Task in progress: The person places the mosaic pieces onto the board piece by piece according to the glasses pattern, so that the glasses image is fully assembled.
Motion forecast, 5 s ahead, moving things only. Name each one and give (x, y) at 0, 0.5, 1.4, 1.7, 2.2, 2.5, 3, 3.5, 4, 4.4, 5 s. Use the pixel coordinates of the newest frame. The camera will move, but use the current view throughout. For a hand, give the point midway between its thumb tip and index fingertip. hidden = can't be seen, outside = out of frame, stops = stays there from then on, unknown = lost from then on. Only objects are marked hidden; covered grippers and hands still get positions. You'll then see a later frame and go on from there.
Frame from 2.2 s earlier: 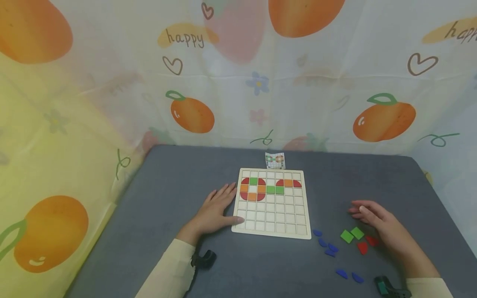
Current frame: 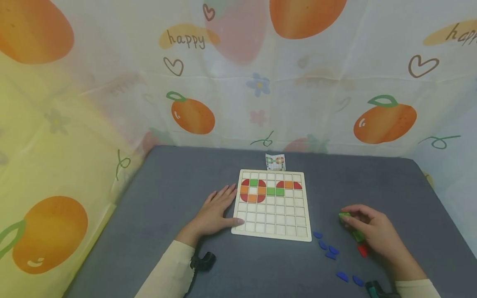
green square tile: (344, 218) (326, 206) (302, 193) stops
right hand: (335, 213) (320, 202) (299, 189) (296, 190) (295, 189) (296, 187) (304, 178) (326, 179) (351, 194) (359, 208) (351, 227)

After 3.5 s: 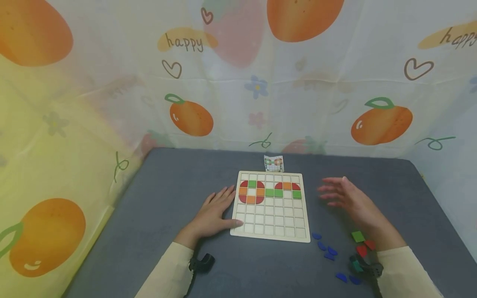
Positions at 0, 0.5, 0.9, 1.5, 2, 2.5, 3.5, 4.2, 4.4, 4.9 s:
green square tile: (358, 237) (358, 237) (358, 237) (357, 236) (357, 231) (360, 227) (332, 219) (298, 204) (293, 204) (289, 203)
right hand: (324, 180) (349, 195) (356, 208) (348, 227) (347, 232) (347, 225) (324, 216) (293, 201) (289, 199) (284, 200)

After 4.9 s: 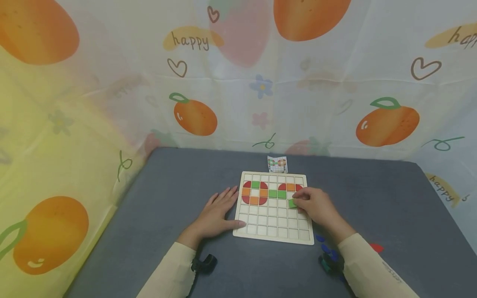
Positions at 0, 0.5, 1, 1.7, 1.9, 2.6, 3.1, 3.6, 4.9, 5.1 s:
right hand: (288, 200) (289, 200) (288, 199) (287, 199) (287, 196) (290, 192) (308, 191) (336, 198) (357, 247) (356, 246)

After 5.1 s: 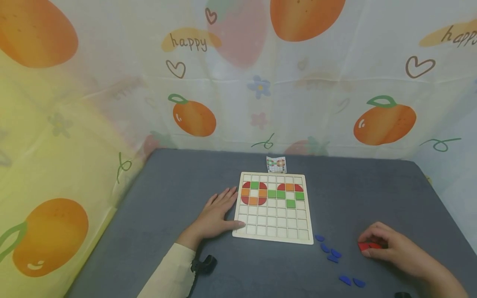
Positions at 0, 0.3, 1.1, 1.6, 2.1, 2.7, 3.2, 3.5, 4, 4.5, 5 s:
red quarter-circle tile: (364, 246) (364, 244) (352, 225) (332, 211) (310, 199) (284, 199) (279, 200) stops
right hand: (356, 246) (356, 244) (341, 227) (322, 212) (301, 201) (278, 200) (275, 199) (275, 201) stops

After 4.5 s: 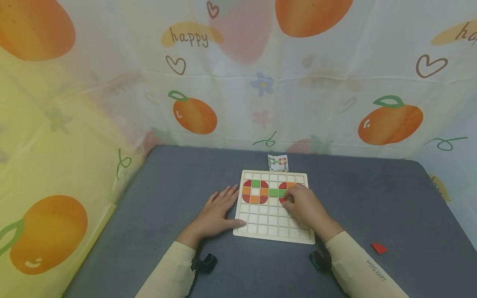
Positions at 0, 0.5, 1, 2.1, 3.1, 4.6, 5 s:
red quarter-circle tile: (379, 248) (379, 248) (379, 248) hidden (378, 247) (368, 228) (351, 226)
right hand: (279, 203) (279, 202) (283, 189) (352, 192) (368, 233) (357, 228) (342, 223)

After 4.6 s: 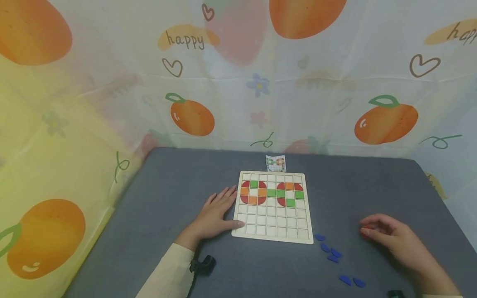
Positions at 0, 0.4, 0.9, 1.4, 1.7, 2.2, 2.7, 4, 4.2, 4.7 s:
red quarter-circle tile: (365, 227) (348, 225) (327, 212) (307, 203) (302, 203) stops
right hand: (355, 227) (339, 222) (320, 209) (303, 201) (297, 201) (297, 197) (297, 194) (320, 205) (315, 214) (309, 229)

